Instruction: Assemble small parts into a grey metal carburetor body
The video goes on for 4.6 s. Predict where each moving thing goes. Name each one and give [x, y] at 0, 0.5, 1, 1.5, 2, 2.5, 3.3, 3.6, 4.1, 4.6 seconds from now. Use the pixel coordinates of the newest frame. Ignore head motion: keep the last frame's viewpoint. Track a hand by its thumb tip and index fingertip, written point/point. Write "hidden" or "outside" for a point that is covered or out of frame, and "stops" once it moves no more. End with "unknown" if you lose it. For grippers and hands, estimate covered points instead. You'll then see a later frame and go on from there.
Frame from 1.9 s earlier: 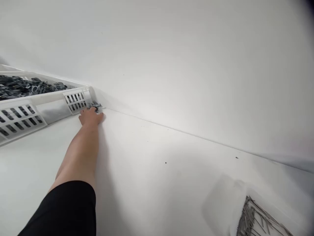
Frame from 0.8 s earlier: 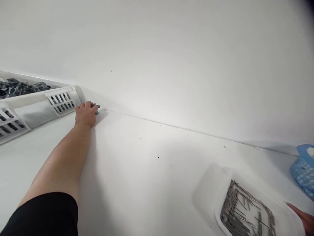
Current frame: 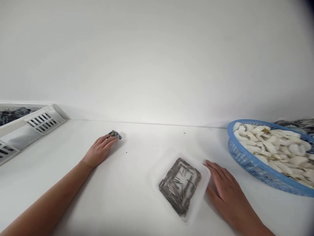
grey metal carburetor body: [114, 136] [120, 141] [196, 161] [236, 187] [250, 197] [235, 194] [236, 196] [231, 188] [230, 179] [230, 182]
left hand: [109, 146]/[118, 140] [124, 144]/[119, 139] [197, 171]/[204, 156] [244, 197]/[259, 183] [262, 226]/[274, 202] [247, 218]/[246, 192] [257, 217]/[233, 177] [252, 210]/[227, 173] [251, 199]/[229, 165] [256, 207]/[230, 171]
right hand: [207, 180]/[203, 164] [207, 181]/[201, 166] [228, 183]/[216, 169] [238, 199]/[230, 173] [248, 218]/[236, 170] [244, 220]/[224, 171] outside [282, 160]/[264, 142] [268, 151]/[265, 146] [304, 218]/[288, 183]

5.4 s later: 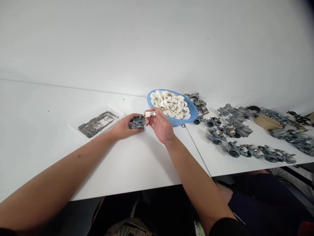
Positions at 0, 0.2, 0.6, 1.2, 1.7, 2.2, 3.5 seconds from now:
white plastic float: [150, 114] [146, 113] [143, 116] [140, 115] [138, 119] stops
right hand: [157, 109]/[151, 112] [151, 111]/[148, 105] [143, 117]/[142, 114] [142, 118]/[142, 114] [143, 119]/[142, 117] [141, 123]/[145, 118] [142, 124]/[143, 120]

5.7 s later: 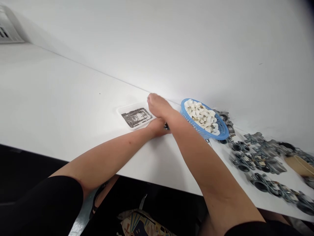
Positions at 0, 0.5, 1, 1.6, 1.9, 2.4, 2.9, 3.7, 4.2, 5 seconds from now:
grey metal carburetor body: [166, 127] [169, 124] [170, 127] stops
right hand: [150, 101]/[149, 103] [195, 125]/[191, 118] [186, 128]/[182, 121] [182, 129]/[177, 126] [182, 129]/[178, 126] [181, 128]/[178, 123] [181, 130]/[176, 127] [181, 129]/[177, 124] [181, 128]/[177, 127] [179, 128]/[179, 127]

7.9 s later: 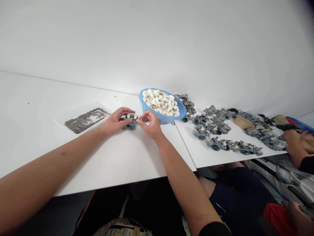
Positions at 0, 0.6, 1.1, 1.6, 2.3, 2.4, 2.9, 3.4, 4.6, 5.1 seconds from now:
right hand: [138, 120]/[143, 118] [137, 120]/[143, 117] [136, 120]/[141, 119] [136, 120]/[140, 120] [137, 120]/[143, 120] [137, 120]/[144, 120] [136, 121]/[143, 121] [137, 120]/[143, 120] [138, 120]/[143, 119] [141, 119]/[138, 123]

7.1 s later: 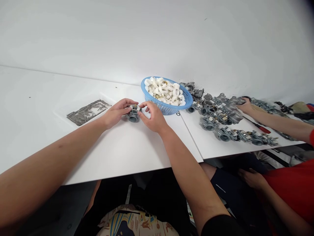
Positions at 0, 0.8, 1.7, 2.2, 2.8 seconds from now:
left hand: [134, 108]/[136, 104] [136, 108]/[137, 104] [136, 109]/[136, 105] [135, 110]/[136, 105] [142, 121]/[138, 103]
right hand: [140, 113]/[140, 108] [136, 116]/[139, 107] [133, 121]/[138, 105] [131, 123]/[138, 105] [131, 125]/[140, 114]

